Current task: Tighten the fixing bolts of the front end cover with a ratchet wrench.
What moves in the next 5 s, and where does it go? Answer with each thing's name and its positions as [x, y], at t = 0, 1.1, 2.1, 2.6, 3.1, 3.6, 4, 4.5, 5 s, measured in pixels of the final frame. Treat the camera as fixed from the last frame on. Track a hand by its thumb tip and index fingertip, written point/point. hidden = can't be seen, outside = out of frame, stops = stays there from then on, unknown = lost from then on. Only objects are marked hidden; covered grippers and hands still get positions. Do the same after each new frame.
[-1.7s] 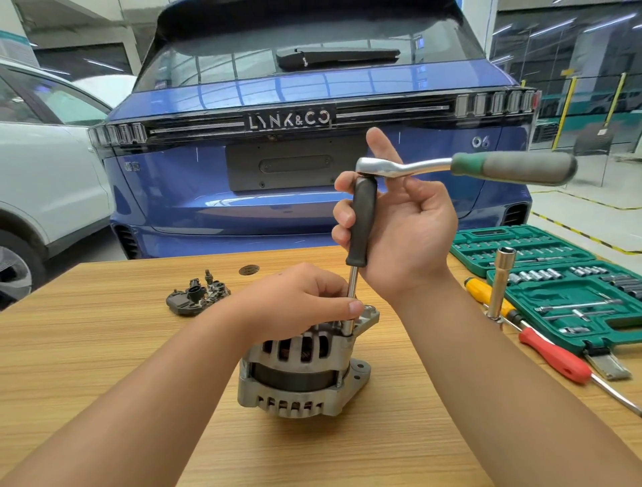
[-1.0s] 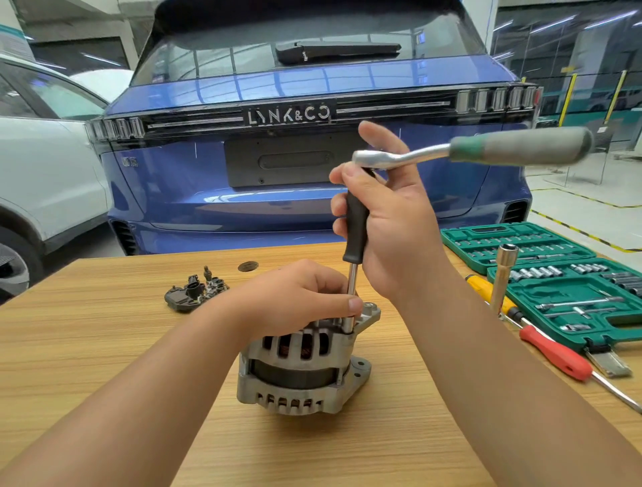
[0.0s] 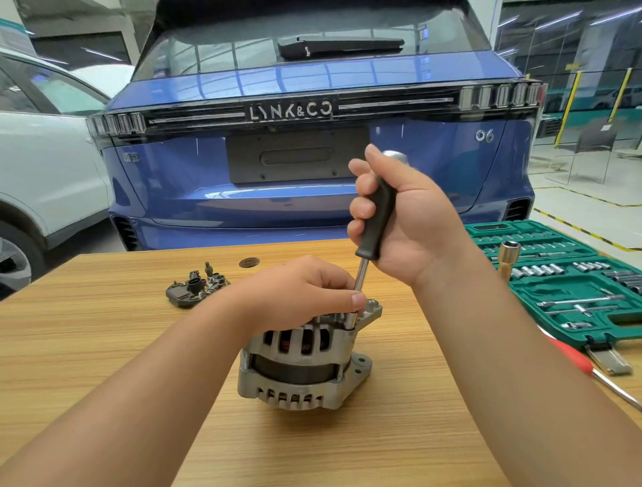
ratchet wrench with green-grey grip: [395, 158] [389, 157] [390, 157] [456, 146] [326, 135] [462, 151] [458, 154] [393, 158] [463, 147]
black-handled socket driver: [372, 236] [369, 235] [368, 237] [354, 234] [374, 239] [357, 233] [356, 233] [371, 241] [358, 236]
left hand: [370, 296]/[354, 316] [365, 296]/[349, 311] [366, 296]/[353, 314] [362, 297]/[341, 311] [369, 297]/[362, 315] [363, 296]/[345, 311] [366, 296]/[350, 313] [368, 297]/[356, 316] [363, 297]/[349, 313]
right hand: [360, 155]/[354, 164] [357, 157]/[352, 159] [358, 156]/[353, 168] [374, 167]/[349, 129] [370, 144]/[358, 169] [359, 169]/[357, 130] [412, 146]/[351, 136] [357, 155]/[350, 166] [351, 165]/[354, 133]

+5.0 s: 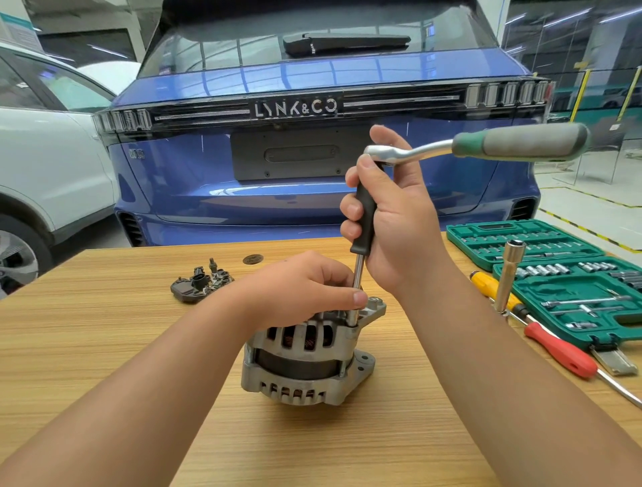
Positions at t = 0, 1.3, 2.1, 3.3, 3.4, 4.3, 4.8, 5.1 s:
ratchet wrench with green-grey grip: [469, 145] [553, 138] hidden hidden hidden hidden hidden hidden
black-handled socket driver: [363, 233] [395, 245] [400, 239] [436, 353] [444, 357] [465, 342] [461, 336] [484, 328]
small chrome socket: [352, 316] [395, 322] [400, 316] hidden hidden hidden [437, 436] [451, 427]
silver alternator: [304, 354] [302, 353] [303, 353] [299, 334] stops
left hand: [367, 294]/[353, 309] [382, 310]/[374, 306] [382, 310]/[373, 305] [472, 339]/[470, 374] [482, 352]/[472, 375] [491, 334]/[481, 363] [490, 330]/[486, 337] [507, 337]/[502, 322]
right hand: [357, 162]/[361, 130] [399, 157]/[371, 189] [400, 149]/[381, 184] [488, 304]/[437, 266] [486, 276]/[456, 300] [579, 332]/[537, 310] [561, 375]/[525, 355] [536, 299]/[523, 305]

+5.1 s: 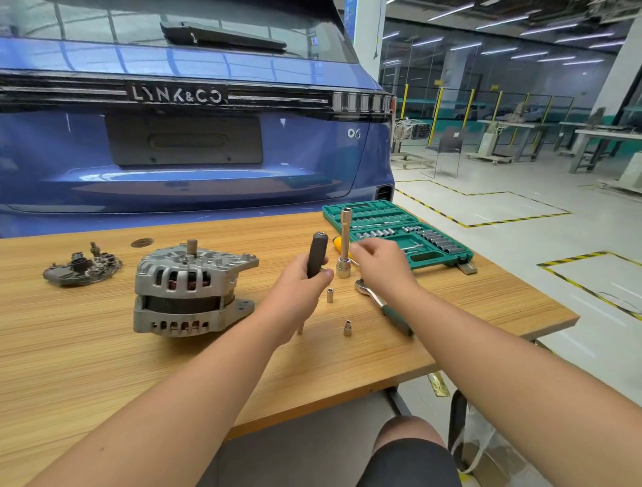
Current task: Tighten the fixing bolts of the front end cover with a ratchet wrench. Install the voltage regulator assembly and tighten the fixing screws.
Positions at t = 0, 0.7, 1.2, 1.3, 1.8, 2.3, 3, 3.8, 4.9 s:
black-handled socket driver: [315, 261] [360, 249] [362, 249] [360, 247] [374, 251] [370, 303] [358, 303] stops
small chrome socket: [300, 329] hidden hidden hidden hidden [338, 301] [339, 310] hidden hidden
silver alternator: [188, 291] [188, 291] [188, 291] [188, 291] [188, 291] [188, 291] [188, 291] [202, 288] [206, 305]
left hand: [331, 266]/[330, 258] [332, 279]/[336, 304] [336, 264]/[334, 289] [333, 261]/[331, 288] [310, 292]/[317, 312] [342, 300]/[337, 303] [337, 315]/[334, 298] [164, 252]/[151, 260] [157, 263]/[148, 271]
right hand: [352, 243]/[348, 249] [377, 216]/[361, 225] [383, 214]/[368, 225] [380, 213]/[365, 224] [383, 216]/[373, 227] [356, 288]/[362, 285] [343, 256]/[353, 263] [233, 247]/[264, 252] [217, 250]/[227, 248]

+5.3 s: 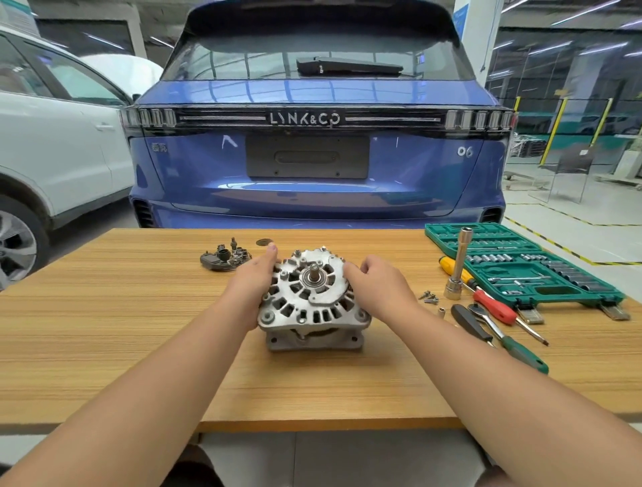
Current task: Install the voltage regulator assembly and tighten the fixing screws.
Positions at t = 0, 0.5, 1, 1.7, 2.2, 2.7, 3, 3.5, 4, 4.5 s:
silver alternator: [314, 299] [318, 292] [321, 291] [327, 296] [326, 294] [326, 291] [310, 301] stops
dark round voltage regulator assembly: [226, 258] [226, 258] [226, 258] [227, 258] [225, 267] [214, 308] [211, 318] [204, 322] [207, 326] [207, 332]
left hand: [272, 243]/[281, 263] [282, 255]/[286, 272] [255, 278]/[253, 285] [257, 265]/[230, 251] [243, 270]/[228, 262] [233, 317]/[219, 304] [235, 330]/[217, 312] [196, 349]/[190, 306] [204, 345]/[200, 316] [201, 356]/[198, 327]
right hand: [348, 262]/[359, 278] [343, 248]/[338, 270] [367, 269]/[353, 287] [357, 259]/[358, 285] [367, 260]/[359, 276] [380, 271]/[370, 282] [338, 218]/[336, 216] [225, 333]/[218, 298] [215, 339]/[217, 313] [206, 351]/[217, 323]

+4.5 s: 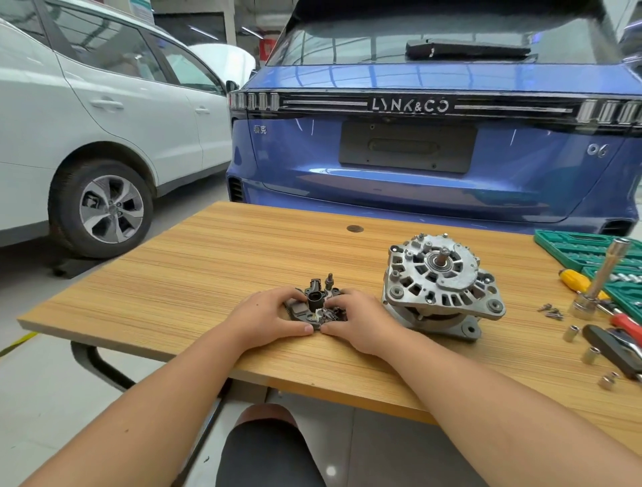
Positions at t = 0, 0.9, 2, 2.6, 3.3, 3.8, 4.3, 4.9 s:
dark round voltage regulator assembly: [316, 306] [328, 297] [448, 258] stops
left hand: [314, 327]/[309, 300] [316, 325]/[317, 283] [443, 285]/[433, 247] [445, 290]/[439, 249] stops
right hand: [318, 324]/[324, 300] [326, 323]/[336, 289] [455, 284]/[455, 253] [455, 290]/[454, 255] stops

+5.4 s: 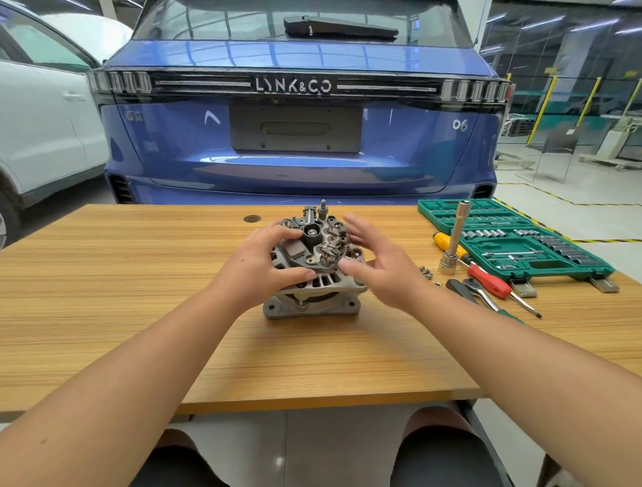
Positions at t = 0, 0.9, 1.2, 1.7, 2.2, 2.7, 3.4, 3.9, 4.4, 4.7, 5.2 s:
dark round voltage regulator assembly: [312, 243] [314, 243] [314, 244] [314, 244] [306, 242] [297, 244] [297, 244] [298, 244] stops
small fixing screw: hidden hidden hidden [384, 222] [315, 253] [303, 256] [308, 258] stops
left hand: [315, 274]/[304, 231] [316, 273]/[305, 229] [316, 275]/[305, 231] [317, 274]/[305, 232] [317, 273]/[304, 228] [316, 271]/[302, 229] [315, 273]/[302, 228] [315, 272]/[302, 227] [316, 273]/[302, 229] [315, 273]/[302, 229] [316, 276]/[281, 212]
right hand: [337, 258]/[337, 213] [427, 271]/[430, 271] [433, 271]/[431, 277] [388, 220]/[383, 221] [314, 240]/[311, 247] [300, 251]/[302, 257] [305, 247]/[307, 254] [305, 248]/[306, 257] [305, 250]/[313, 253] stops

